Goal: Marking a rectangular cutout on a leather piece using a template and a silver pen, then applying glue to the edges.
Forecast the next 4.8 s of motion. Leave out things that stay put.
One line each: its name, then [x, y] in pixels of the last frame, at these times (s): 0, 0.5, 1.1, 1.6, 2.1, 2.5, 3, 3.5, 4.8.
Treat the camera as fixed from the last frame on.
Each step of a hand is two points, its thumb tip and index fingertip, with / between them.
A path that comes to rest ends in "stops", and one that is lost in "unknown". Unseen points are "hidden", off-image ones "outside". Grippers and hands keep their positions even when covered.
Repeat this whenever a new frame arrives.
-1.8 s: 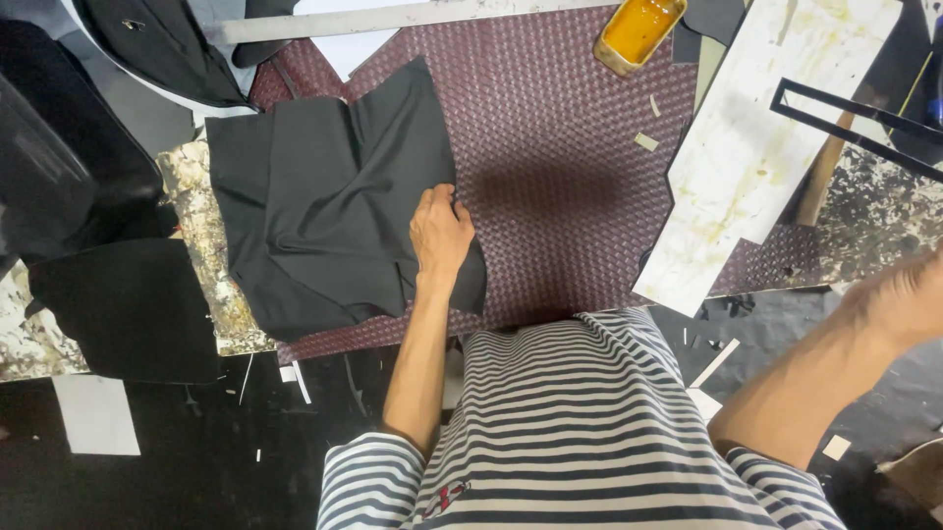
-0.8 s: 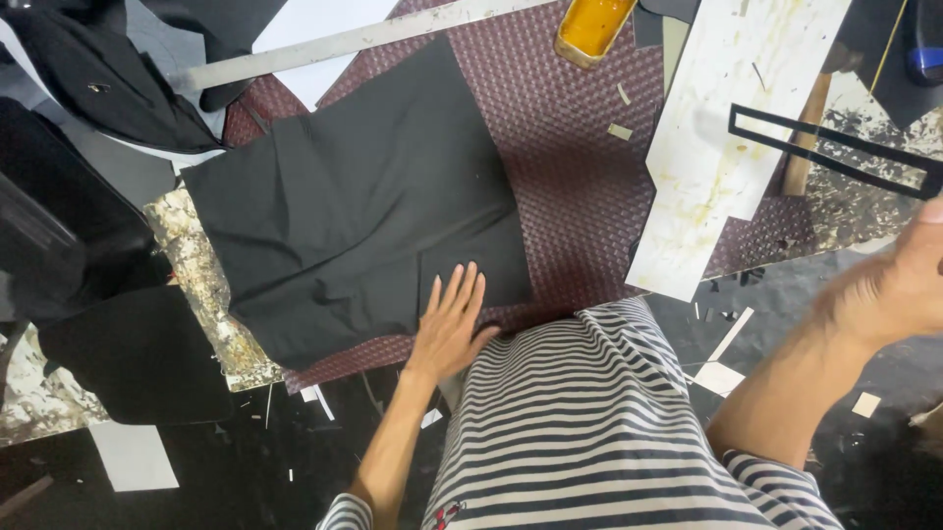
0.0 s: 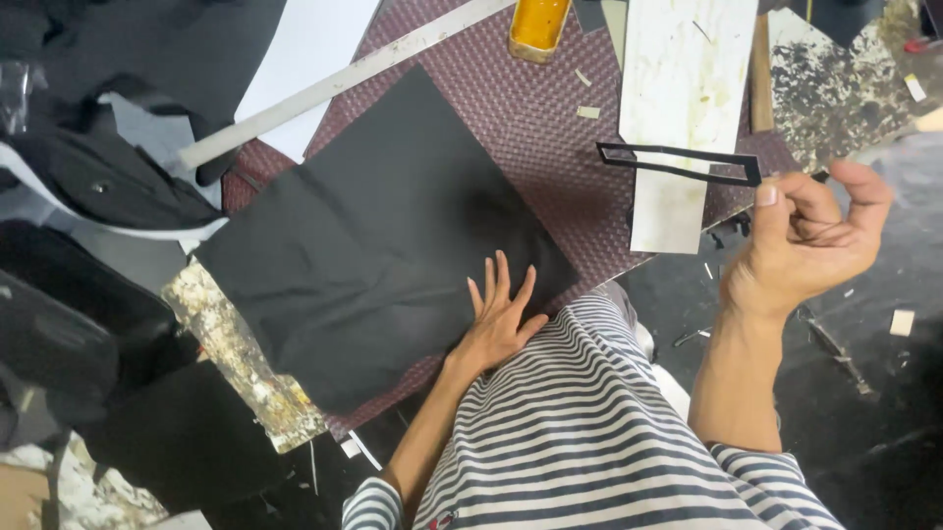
black slotted rectangular strip: [679, 163] [598, 249] [523, 261] [502, 245] [457, 188] [466, 187] stops
left hand: [544, 315]/[532, 267] [460, 272]/[439, 217] [438, 243]/[431, 205] [421, 231]/[412, 197] [404, 141]/[397, 130] [417, 139]/[411, 133] [418, 141]/[414, 135] stops
right hand: [768, 179]/[831, 174] [665, 281]/[718, 296] [592, 304]/[631, 306] [573, 283]/[606, 279] [490, 241]/[517, 244] [499, 243]/[523, 250] stops

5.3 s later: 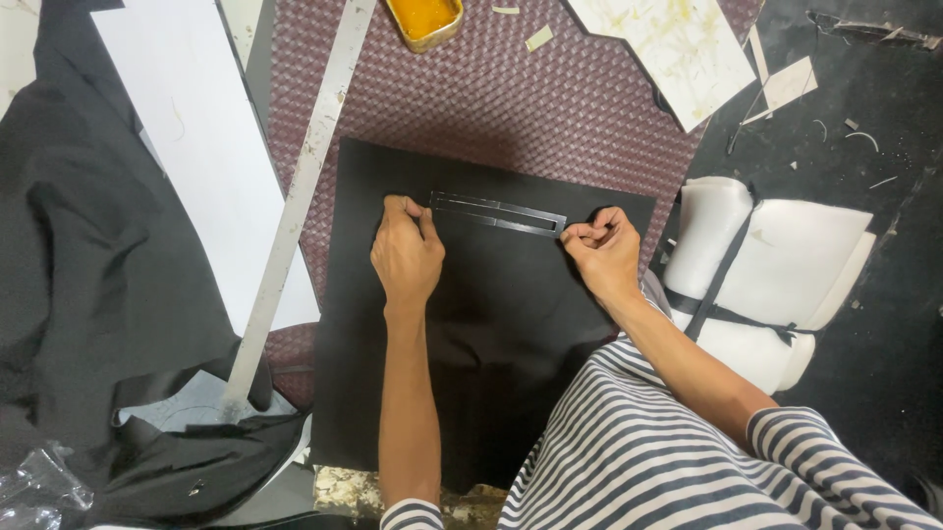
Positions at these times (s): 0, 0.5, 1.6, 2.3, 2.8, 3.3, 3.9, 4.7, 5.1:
left hand: [421, 216]/[417, 216] [422, 216]/[418, 216] [422, 212]/[430, 206] [432, 219]/[453, 208] [477, 246]/[497, 212] [489, 257]/[507, 217] [494, 255]/[509, 217] [497, 260]/[511, 212] [478, 260]/[485, 208]
right hand: [565, 236]/[593, 224] [564, 237]/[592, 223] [563, 236]/[592, 223] [563, 236]/[589, 224] [565, 236]/[591, 224] [566, 233]/[592, 223] [536, 281]/[538, 229] [536, 276]/[543, 220] [551, 252]/[544, 207]

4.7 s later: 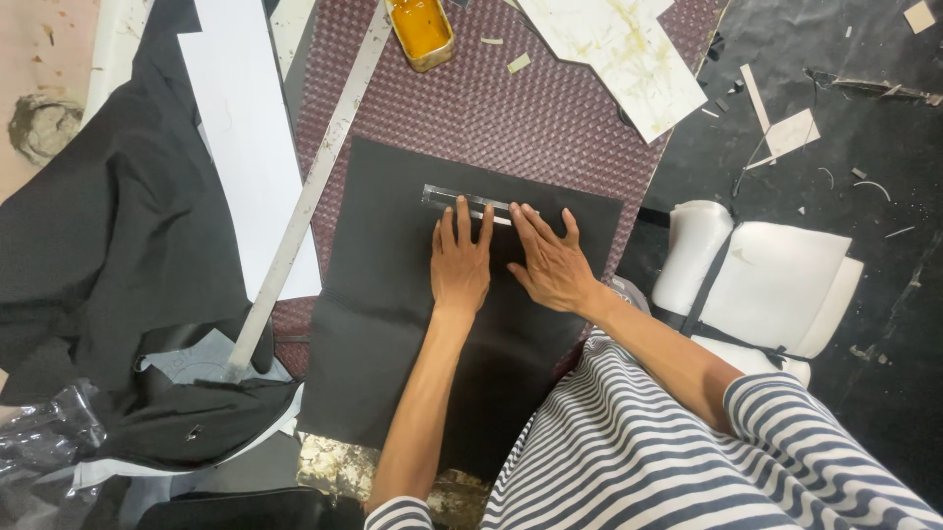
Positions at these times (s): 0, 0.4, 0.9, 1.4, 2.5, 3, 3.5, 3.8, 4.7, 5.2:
left hand: [480, 252]/[490, 207] [460, 248]/[466, 198] [453, 231]/[462, 198] [454, 232]/[462, 196] [455, 241]/[465, 197] [518, 264]/[505, 219] [523, 273]/[509, 221] [523, 275]/[509, 220] [522, 274]/[503, 218] [503, 254]/[484, 211]
right hand: [511, 266]/[515, 211] [525, 244]/[516, 199] [496, 248]/[478, 201] [492, 251]/[468, 197] [538, 250]/[530, 203] [527, 272]/[518, 218] [525, 278]/[522, 225] [533, 276]/[529, 223] [535, 249]/[528, 198] [521, 258]/[504, 209]

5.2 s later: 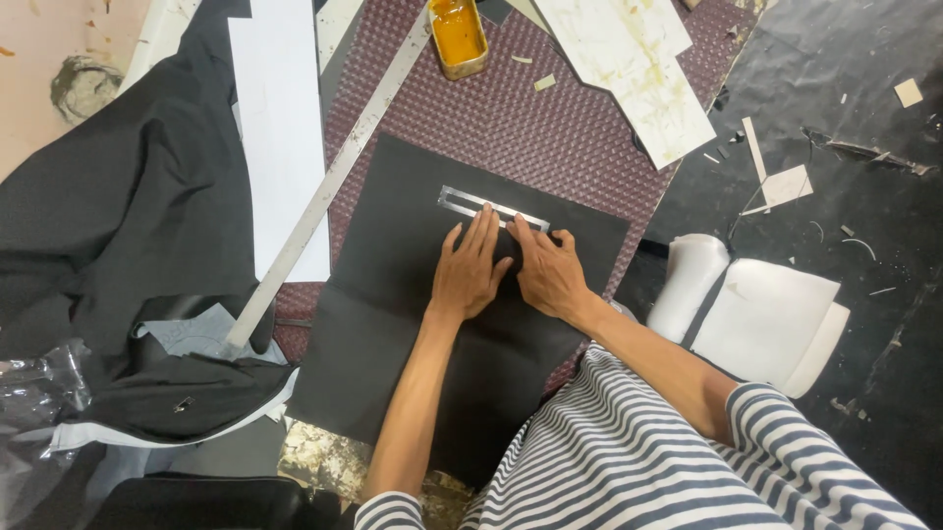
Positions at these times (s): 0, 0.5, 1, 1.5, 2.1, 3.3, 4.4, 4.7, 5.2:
small beige glue spreader: [545, 82] [545, 82] [545, 82] [545, 82] [545, 82] [545, 82] [552, 86] outside [519, 14]
left hand: [512, 259]/[499, 216] [485, 240]/[464, 205] [489, 234]/[459, 196] [498, 242]/[477, 197] [491, 238]/[471, 198] [486, 304]/[487, 299] [526, 293]/[525, 276] [509, 288]/[483, 278] [506, 277]/[477, 276]
right hand: [528, 266]/[518, 215] [528, 268]/[513, 217] [531, 268]/[515, 219] [493, 261]/[493, 206] [544, 270]/[554, 222] [706, 96]/[713, 79] [555, 87]/[546, 73] outside [467, 25]/[440, 45]

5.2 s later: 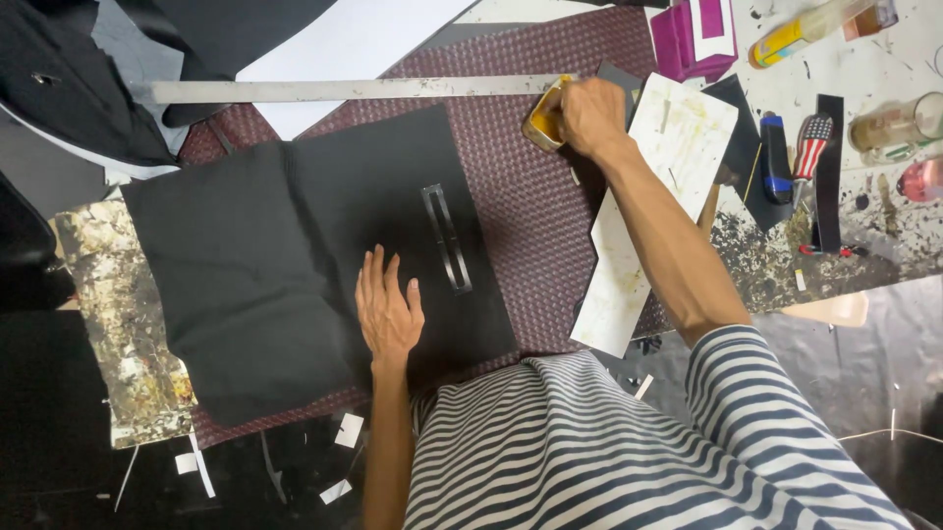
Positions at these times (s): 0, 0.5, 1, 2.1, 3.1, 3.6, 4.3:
small beige glue spreader: [609, 142] [571, 162] [456, 196] [423, 210] [430, 184] [423, 185] [419, 185]
left hand: [412, 280]/[395, 257] [415, 277]/[397, 257] [417, 278]/[392, 255] [444, 270]/[390, 253] stops
right hand: [575, 112]/[547, 102] [583, 155]/[576, 154] [466, 195]/[463, 181] [434, 208]/[430, 209] [443, 173]/[440, 178] [440, 175]/[437, 183] [435, 173]/[428, 178]

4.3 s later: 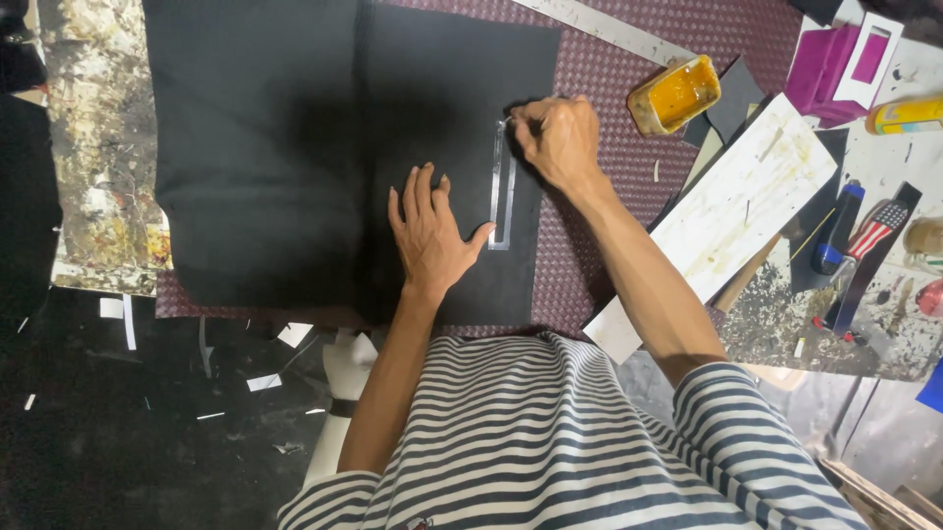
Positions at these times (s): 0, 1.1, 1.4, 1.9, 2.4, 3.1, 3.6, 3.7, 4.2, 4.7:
small beige glue spreader: [510, 121] [561, 153] [519, 130] [514, 153] [518, 115] [514, 120] [514, 154] [568, 120] [682, 101] [521, 179]
right hand: [528, 113]/[516, 116] [569, 158]/[569, 150] [526, 130]/[522, 125] [523, 146]/[519, 149] [531, 111]/[525, 112] [528, 111]/[523, 115] [525, 154]/[521, 151] [580, 120]/[575, 122] [705, 106]/[698, 103] [530, 177]/[525, 174]

